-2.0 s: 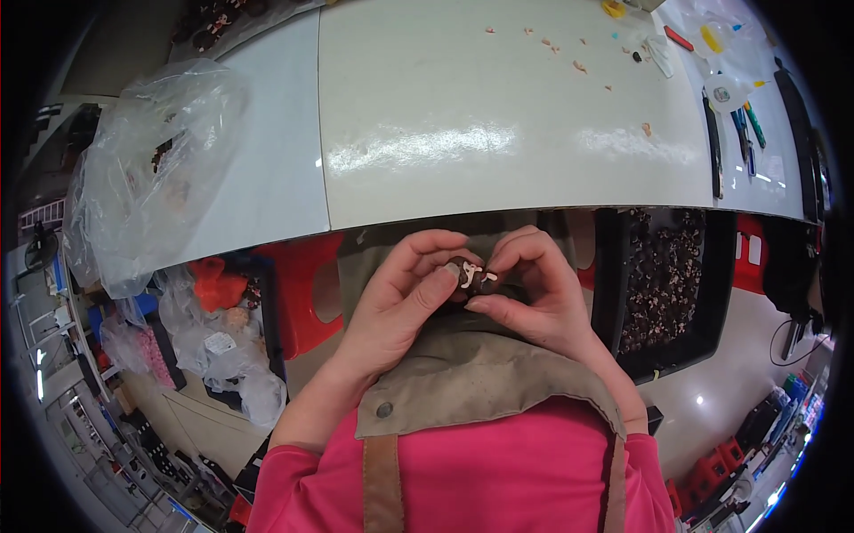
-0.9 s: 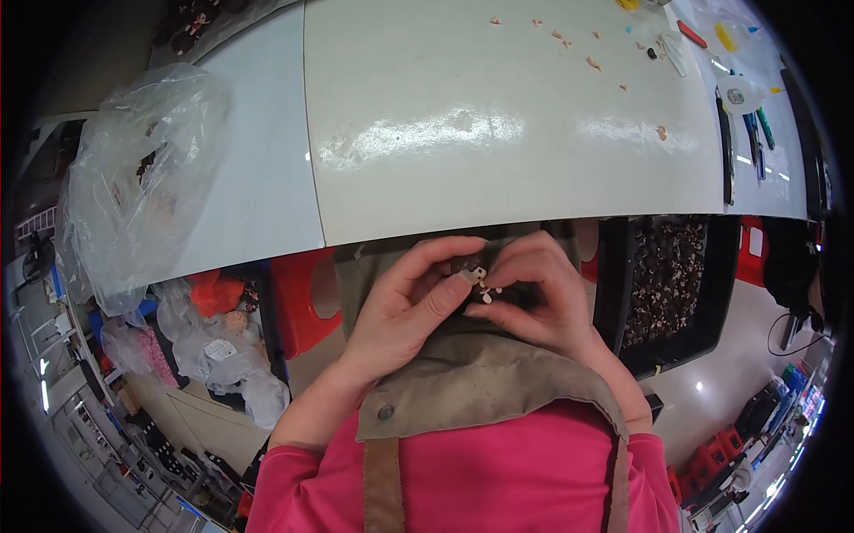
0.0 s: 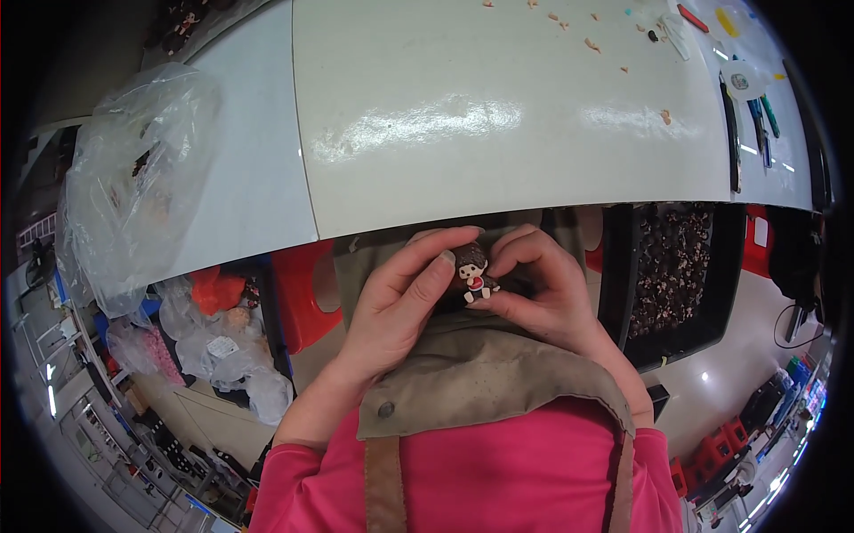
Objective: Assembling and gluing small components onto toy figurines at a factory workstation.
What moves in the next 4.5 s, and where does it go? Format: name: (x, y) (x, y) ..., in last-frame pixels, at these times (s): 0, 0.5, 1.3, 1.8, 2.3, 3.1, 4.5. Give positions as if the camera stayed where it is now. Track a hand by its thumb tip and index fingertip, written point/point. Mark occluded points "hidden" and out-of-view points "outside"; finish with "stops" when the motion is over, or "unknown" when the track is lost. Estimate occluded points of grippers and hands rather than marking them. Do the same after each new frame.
small brown monkey figurine: (471, 272) (468, 274) (466, 266) (467, 266) (467, 266) (468, 265) (403, 314)
left hand: (444, 263)/(463, 230) (449, 265)/(465, 234) (444, 261)/(466, 222) (446, 262)/(469, 222) (443, 258)/(462, 226) (442, 261)/(467, 223) (380, 318)/(388, 276)
right hand: (478, 307)/(497, 271) (477, 309)/(498, 274) (476, 297)/(503, 261) (475, 300)/(501, 265) (477, 297)/(497, 263) (476, 302)/(501, 270) (426, 343)/(425, 325)

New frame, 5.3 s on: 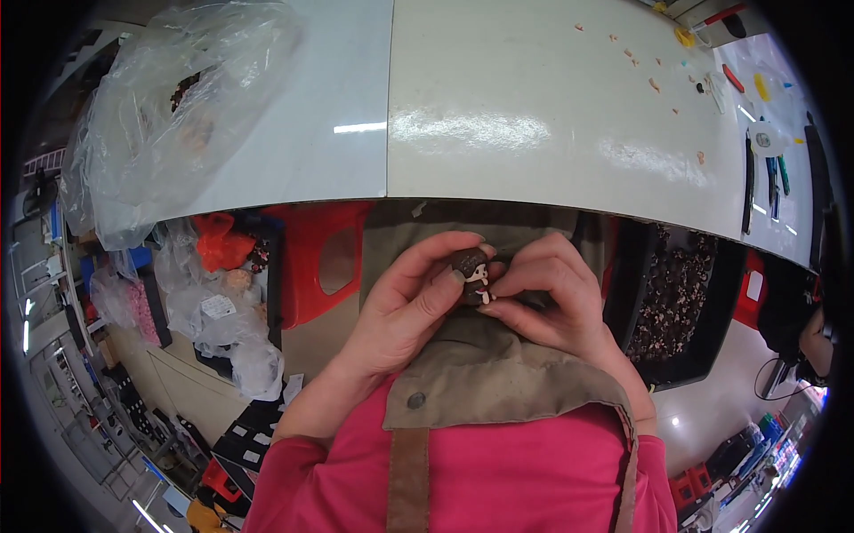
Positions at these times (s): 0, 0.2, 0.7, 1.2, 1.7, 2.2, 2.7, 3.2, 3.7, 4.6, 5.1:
small brown monkey figurine: (472, 276) (482, 271) (484, 265) (487, 264) (492, 267) (501, 267) (513, 268) (513, 279) hidden hidden hidden
left hand: (453, 279)/(469, 234) (459, 275)/(479, 229) (463, 265)/(478, 230) (467, 261)/(482, 228) (464, 256)/(482, 234) (471, 257)/(490, 241) (482, 258)/(500, 249) (484, 256)/(497, 258) (543, 213)/(553, 157) unknown
right hand: (484, 311)/(501, 286) (487, 307)/(508, 278) (490, 304)/(510, 272) (491, 302)/(511, 269) (495, 299)/(519, 262) (501, 299)/(527, 259) (506, 297)/(527, 244) (506, 310)/(525, 258) (629, 260)/(642, 249) (665, 294)/(674, 290) (648, 305)/(670, 274)

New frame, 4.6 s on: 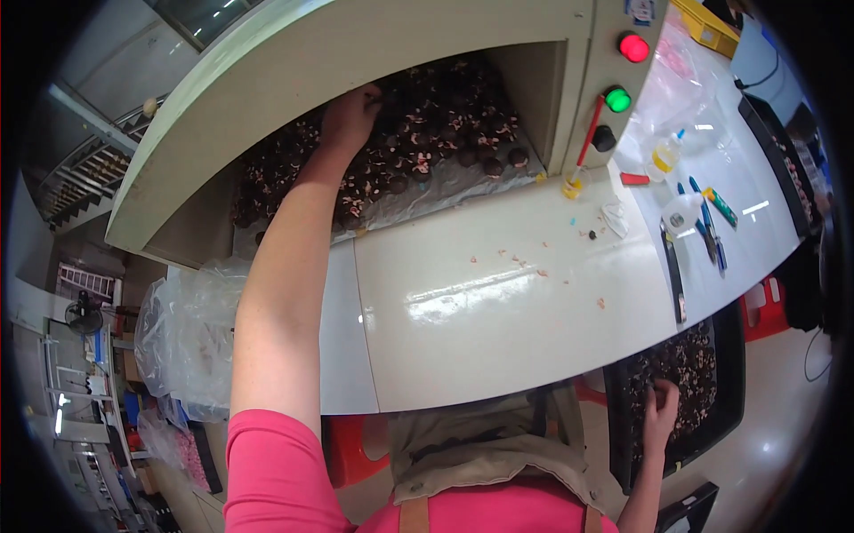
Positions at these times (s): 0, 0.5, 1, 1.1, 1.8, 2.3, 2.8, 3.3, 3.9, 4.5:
small brown monkey figurine: hidden (505, 338) (528, 435) (523, 437) (524, 426) (520, 424) (516, 426) (521, 427) (494, 434) (509, 427)
left hand: (380, 107)/(374, 95) (476, 345)/(485, 318) (507, 449)/(515, 430) (504, 448)/(511, 428) (501, 432)/(507, 415) (506, 424)/(513, 400) (501, 420)/(511, 404) (506, 422)/(514, 406) (488, 439)/(502, 408) (503, 434)/(508, 406)
right hand: (651, 393)/(659, 385) (573, 436)/(586, 409) (537, 445)/(543, 418) (534, 445)/(536, 417) (534, 433)/(530, 405) (531, 426)/(525, 405) (528, 426)/(522, 408) (529, 429)/(525, 408) (660, 275)/(662, 259) (676, 279)/(681, 251)

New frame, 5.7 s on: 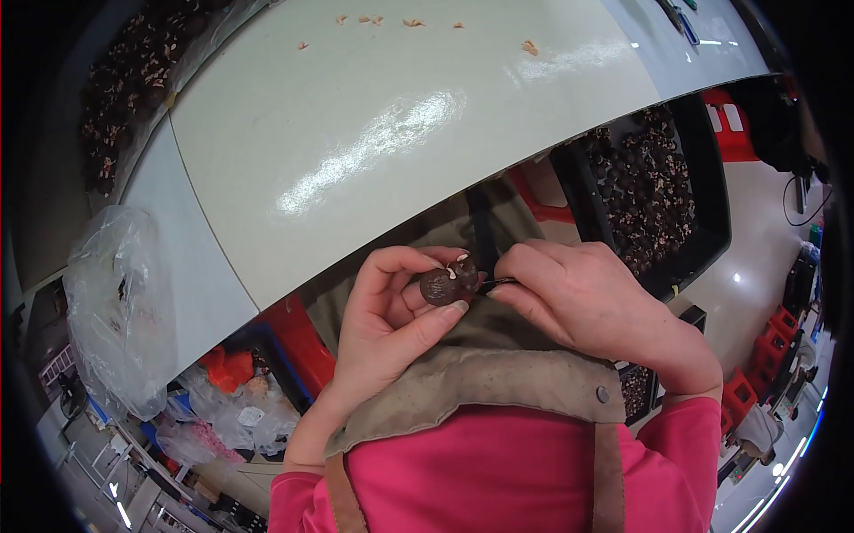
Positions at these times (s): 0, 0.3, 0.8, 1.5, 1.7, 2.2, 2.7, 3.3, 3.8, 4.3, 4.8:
black craft knife: (496, 281) (494, 277) (544, 293) (488, 280) (486, 279) (483, 276) (477, 268) (479, 273) (486, 279) (482, 276) (478, 278)
left hand: (453, 310)/(431, 262) (444, 309)/(422, 261) (439, 306)/(417, 257) (444, 313)/(422, 263) (450, 314)/(422, 261) (450, 311)/(425, 262) (454, 321)/(420, 272) (463, 328)/(428, 279) (461, 329)/(427, 282) unknown
right hand: (508, 296)/(517, 277) (511, 288)/(513, 265) (551, 294)/(552, 284) (492, 304)/(506, 275) (489, 298)/(510, 275) (492, 294)/(520, 271) (490, 285)/(520, 265) (500, 288)/(530, 268) (496, 294)/(535, 273) (491, 294)/(522, 268) (498, 291)/(530, 273)

